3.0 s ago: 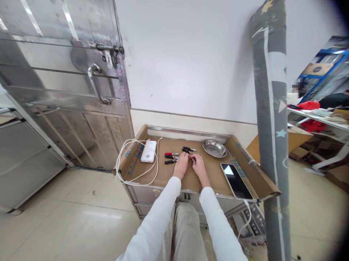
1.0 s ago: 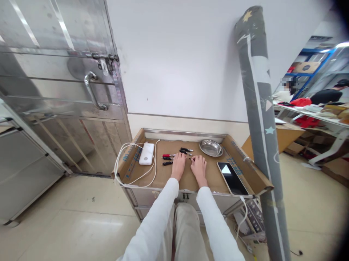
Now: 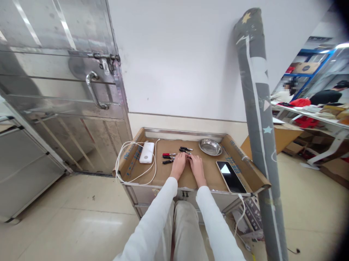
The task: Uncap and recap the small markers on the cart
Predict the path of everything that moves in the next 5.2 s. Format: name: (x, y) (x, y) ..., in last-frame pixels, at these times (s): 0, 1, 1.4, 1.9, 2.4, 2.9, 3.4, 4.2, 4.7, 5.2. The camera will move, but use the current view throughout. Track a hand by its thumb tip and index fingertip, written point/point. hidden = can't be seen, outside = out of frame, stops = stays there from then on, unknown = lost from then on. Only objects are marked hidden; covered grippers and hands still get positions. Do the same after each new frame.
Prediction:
black marker: (168, 162) (168, 162) (168, 162) (170, 159) (170, 160) (169, 159) (182, 158) (182, 154) (184, 157) (185, 157)
left hand: (184, 157)/(187, 157) (175, 161)/(175, 157) (175, 161)/(175, 156) (181, 161)/(181, 157) (182, 158)/(181, 158) (179, 157)/(178, 155) (181, 160)/(180, 159) (180, 155)/(182, 150) (183, 157)/(184, 157) (183, 160)/(184, 159)

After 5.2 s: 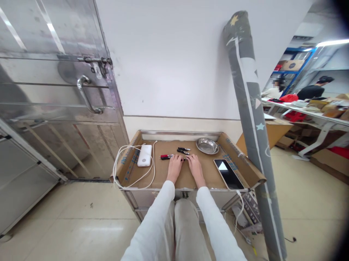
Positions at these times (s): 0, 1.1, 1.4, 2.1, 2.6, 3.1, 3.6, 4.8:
black marker: (166, 159) (166, 159) (166, 159) (181, 160) (184, 154) (182, 159) (185, 156) (182, 155)
left hand: (182, 160)/(182, 160) (181, 159)/(182, 159) (178, 160)/(180, 157) (180, 162)/(180, 160) (184, 153)/(182, 148) (180, 161)/(181, 160) (179, 163)/(182, 161) (169, 159)/(168, 153)
right hand: (188, 158)/(185, 157) (190, 159)/(187, 159) (191, 160)/(187, 158) (188, 157)/(185, 156) (188, 156)/(186, 157) (187, 158)/(187, 157) (187, 166)/(186, 161) (189, 161)/(186, 160)

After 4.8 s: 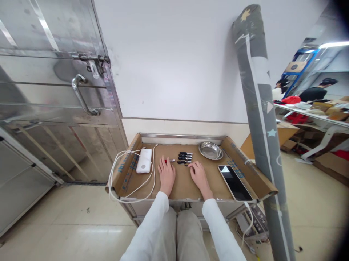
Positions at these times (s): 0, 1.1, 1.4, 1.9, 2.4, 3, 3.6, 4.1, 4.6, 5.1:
red marker: (168, 161) (175, 160) (184, 166) stops
left hand: (171, 166)/(170, 159) (176, 159)/(174, 156) (184, 168)/(185, 166) (180, 172)/(183, 170) (176, 168)/(176, 164) (178, 172)/(176, 162) (173, 165)/(171, 157) (172, 165)/(173, 157) (180, 170)/(183, 169) (181, 172)/(183, 170)
right hand: (192, 168)/(188, 167) (191, 164)/(188, 161) (189, 164)/(185, 158) (186, 172)/(185, 170) (193, 169)/(190, 166) (195, 173)/(194, 163) (196, 169)/(196, 161) (195, 168)/(194, 160) (193, 168)/(189, 166) (191, 169)/(189, 167)

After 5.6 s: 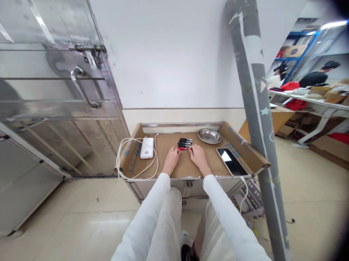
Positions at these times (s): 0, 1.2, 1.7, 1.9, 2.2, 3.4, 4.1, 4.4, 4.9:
red marker: (183, 149) (185, 149) (185, 149) (184, 149) (180, 148) (167, 145) stops
left hand: (180, 152)/(180, 153) (183, 154)/(186, 148) (183, 152)/(183, 151) (183, 151)/(183, 150) (177, 147)/(176, 147) (182, 150)/(183, 149) (184, 152)/(186, 152) (183, 151)/(188, 147) (184, 150)/(185, 149)
right hand: (191, 150)/(190, 151) (191, 149)/(188, 149) (192, 149)/(190, 149) (189, 151)/(187, 147) (188, 153)/(187, 141) (190, 151)/(187, 150) (187, 152)/(186, 151) (191, 149)/(190, 149) (192, 149)/(191, 149)

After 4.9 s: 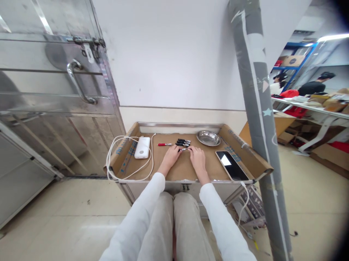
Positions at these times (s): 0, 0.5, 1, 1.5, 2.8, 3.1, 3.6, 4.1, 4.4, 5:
black marker: (182, 149) (171, 145) (164, 147) stops
black marker: (183, 144) (183, 144) (181, 144) (183, 145) (183, 146) (181, 147) (185, 146) (180, 151) (176, 147) (161, 151)
left hand: (181, 151)/(182, 150) (173, 147)/(173, 145) (167, 147)/(169, 146) (178, 149)/(181, 147) (181, 149)/(182, 149) (181, 150)/(182, 150) (182, 150)/(185, 145) (180, 152)/(179, 152) (176, 149)/(176, 149) (165, 151)/(167, 147)
right hand: (190, 149)/(189, 149) (186, 153)/(183, 143) (185, 152)/(180, 146) (187, 151)/(185, 148) (187, 149)/(186, 150) (186, 150)/(184, 150) (190, 148)/(189, 147) (187, 151)/(185, 151) (184, 154)/(181, 143) (188, 152)/(185, 146)

